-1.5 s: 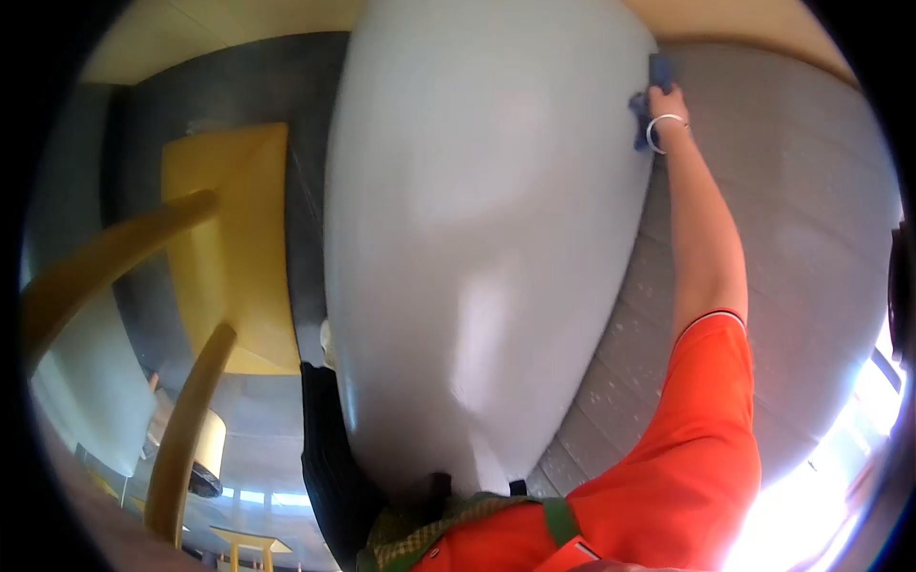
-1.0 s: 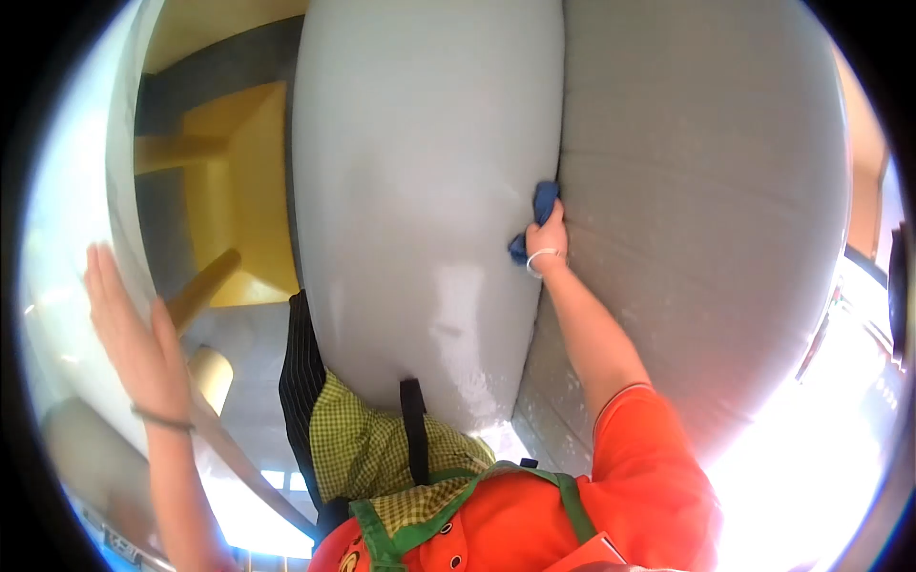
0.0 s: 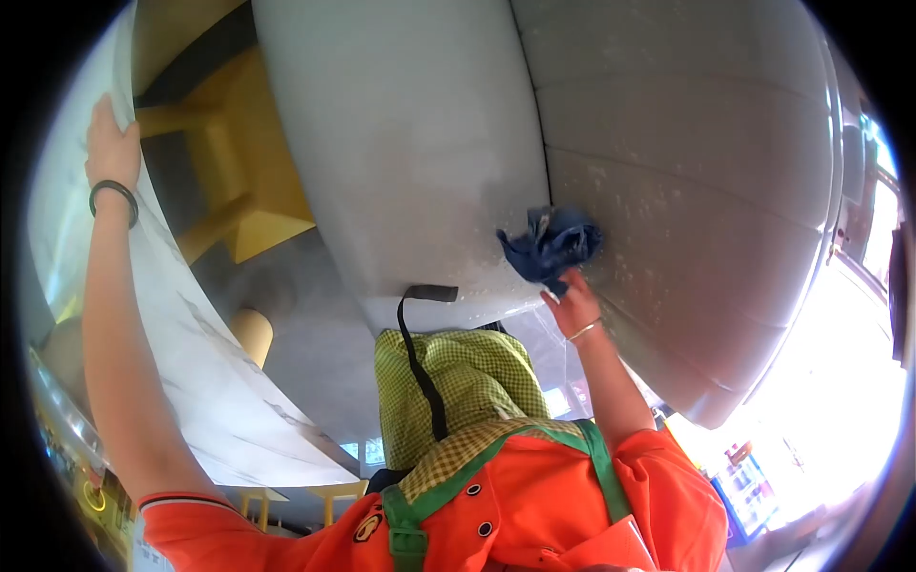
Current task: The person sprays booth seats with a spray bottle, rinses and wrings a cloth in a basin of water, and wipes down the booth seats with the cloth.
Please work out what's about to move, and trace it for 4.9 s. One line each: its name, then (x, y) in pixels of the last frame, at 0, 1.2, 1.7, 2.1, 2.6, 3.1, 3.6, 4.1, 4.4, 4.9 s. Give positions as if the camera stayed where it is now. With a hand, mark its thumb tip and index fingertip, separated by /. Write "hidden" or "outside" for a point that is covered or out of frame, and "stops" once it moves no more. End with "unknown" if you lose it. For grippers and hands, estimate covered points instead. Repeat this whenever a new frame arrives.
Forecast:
dark blue cleaning cloth: (550, 247) outside outside (391, 318) (470, 93) (484, 166) (437, 261) (415, 347) (490, 211) (542, 278)
left hand: (123, 118)/(105, 93) (116, 189)/(92, 141) (119, 193)/(96, 144) (118, 184)/(94, 146) (117, 177)/(91, 148) (498, 402)/(491, 373) (471, 463)/(471, 451) (473, 472)/(476, 463) (457, 464)/(459, 461) (425, 466)/(426, 463)
right hand: (559, 284)/(558, 266) outside outside (410, 309)/(399, 312) (463, 127)/(439, 114) (489, 192)/(473, 176) (450, 274)/(444, 267) (430, 361)/(419, 364) (489, 239)/(472, 225) (542, 304)/(538, 285)

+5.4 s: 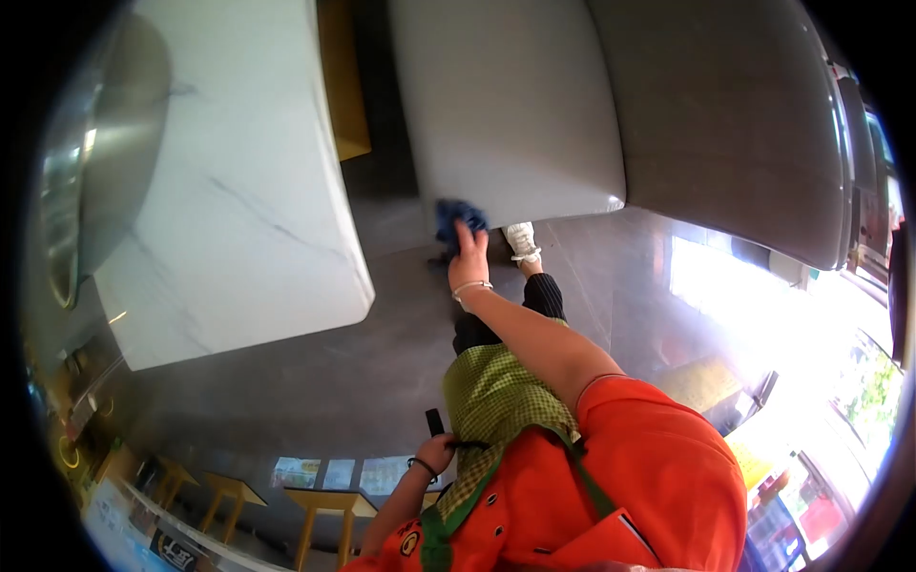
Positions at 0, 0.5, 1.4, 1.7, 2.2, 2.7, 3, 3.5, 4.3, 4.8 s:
dark blue cleaning cloth: (459, 225) (334, 201) (97, 173) hidden (96, 133) hidden hidden (94, 159) (69, 184) (91, 185)
left hand: (450, 446)/(456, 443) (368, 459)/(358, 428) (72, 177)/(92, 163) (65, 159)/(72, 147) (72, 177)/(79, 157) unknown
right hand: (464, 256)/(459, 223) (373, 191)/(338, 141) (111, 137)/(124, 128) unknown

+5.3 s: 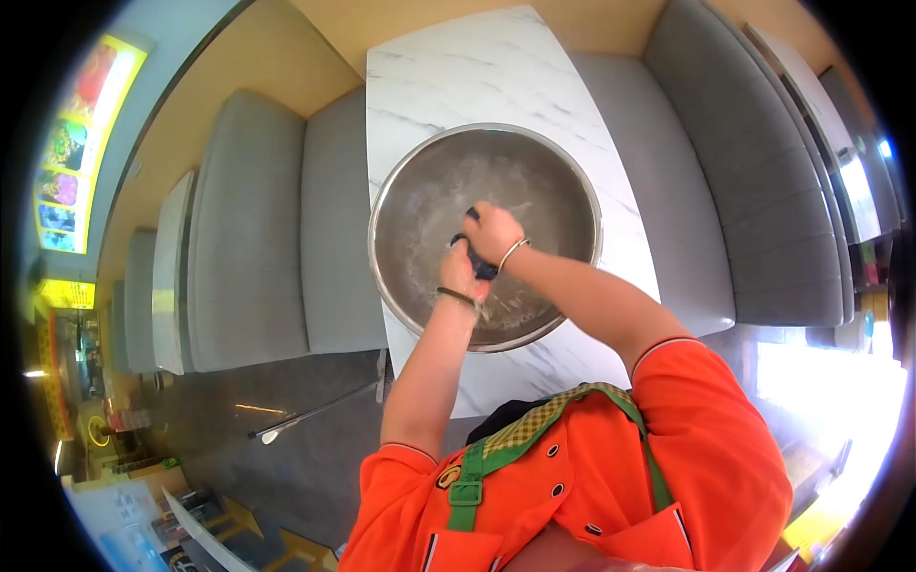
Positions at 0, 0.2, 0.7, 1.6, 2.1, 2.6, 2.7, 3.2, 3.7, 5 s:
dark blue cleaning cloth: (477, 255) (488, 245) (481, 248) (477, 244) (467, 226) (503, 246) (490, 262) hidden hidden (807, 313)
left hand: (470, 238)/(475, 233) (457, 248)/(460, 239) (485, 254)/(476, 236) (451, 243)/(465, 207) (465, 236)/(457, 215) (457, 246)/(444, 215) (453, 253)/(445, 230) (453, 228)/(445, 213) (466, 243)/(463, 232) (822, 318)/(817, 298)
right hand: (468, 220)/(477, 221) (501, 209)/(510, 212) (483, 241)/(483, 225) (458, 264)/(454, 256) (470, 235)/(464, 210) (474, 236)/(466, 221) (465, 256)/(460, 246) (457, 240)/(457, 225) (466, 230)/(460, 217) (823, 309)/(817, 298)

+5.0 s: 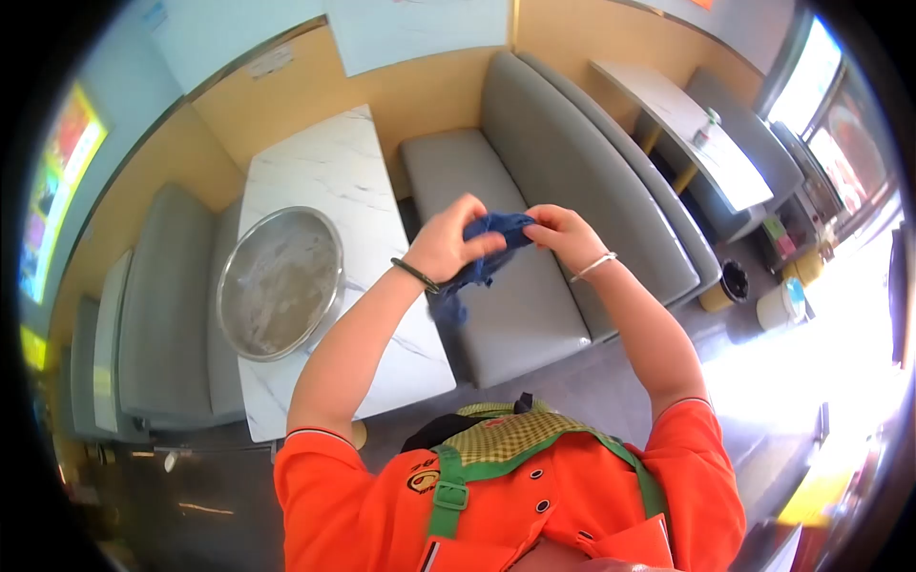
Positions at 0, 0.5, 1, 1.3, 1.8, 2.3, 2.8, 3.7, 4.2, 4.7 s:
dark blue cleaning cloth: (484, 246) (631, 245) (677, 225) (639, 225) (573, 148) (486, 150) (556, 141) (498, 133) (519, 95) (526, 133)
left hand: (493, 238)/(479, 224) (590, 246)/(598, 234) (650, 240)/(645, 224) (591, 249)/(577, 236) (567, 183)/(568, 180) (490, 142)/(493, 137) (577, 134)/(570, 124) (500, 133)/(495, 128) (531, 82)/(526, 77) (535, 126)/(537, 126)
right hand: (523, 237)/(516, 232) (688, 223)/(684, 215) (695, 175)/(697, 166) (640, 237)/(635, 202) (586, 163)/(568, 148) (585, 131)/(575, 115) (592, 153)/(585, 132) (598, 158)/(588, 138) (592, 151)/(587, 140) (574, 127)/(592, 113)

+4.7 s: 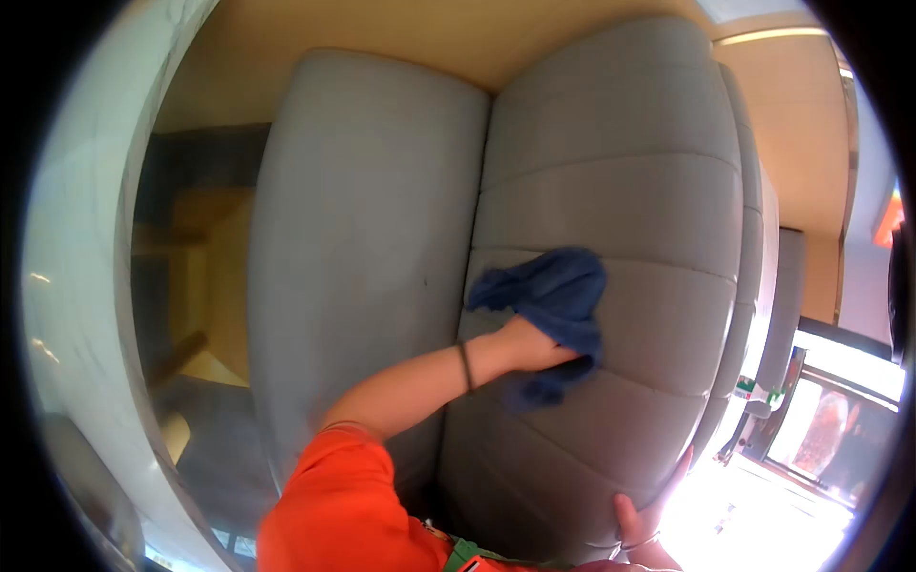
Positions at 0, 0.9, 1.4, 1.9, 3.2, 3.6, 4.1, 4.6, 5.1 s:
dark blue cleaning cloth: (548, 315) (490, 155) (446, 382) (492, 169) (523, 509) (664, 373) (493, 545) (452, 472) (433, 348)
left hand: (582, 329)/(589, 324) (503, 143)/(482, 113) (452, 374)/(457, 341) (515, 160)/(512, 159) (556, 537)/(571, 529) (698, 421)/(713, 385) (518, 571)/(517, 553) (473, 508)/(478, 492) (444, 335)/(442, 338)
right hand: (622, 498)/(689, 449) (638, 480)/(697, 441) (630, 496)/(693, 456) (641, 485)/(702, 448) (636, 490)/(690, 449) (665, 496)/(687, 453) outside/(598, 571) outside outside

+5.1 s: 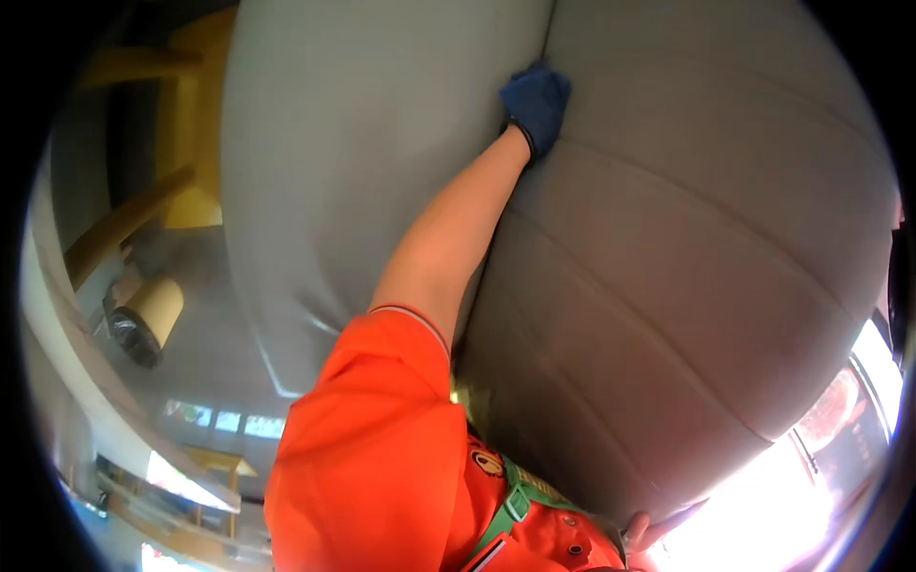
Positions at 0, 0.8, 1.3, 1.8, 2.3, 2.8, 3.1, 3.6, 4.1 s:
dark blue cleaning cloth: (535, 106) (481, 373) (497, 357) (524, 277) (580, 349) (558, 462) (473, 353) (474, 410) (543, 549)
left hand: (555, 88)/(550, 94) (493, 363)/(495, 362) (514, 348)/(513, 343) (568, 301)/(564, 268) (629, 393)/(615, 367) (554, 509)/(572, 500) (500, 381)/(497, 369) (512, 426)/(512, 423) (552, 570)/(565, 562)
right hand: (650, 515)/(713, 480) (705, 470)/(751, 448) (721, 470)/(752, 444) (719, 467)/(743, 442) (710, 467)/(736, 446) (716, 455)/(750, 435) (722, 459)/(745, 435) (725, 435)/(768, 412) (695, 519)/(728, 487)

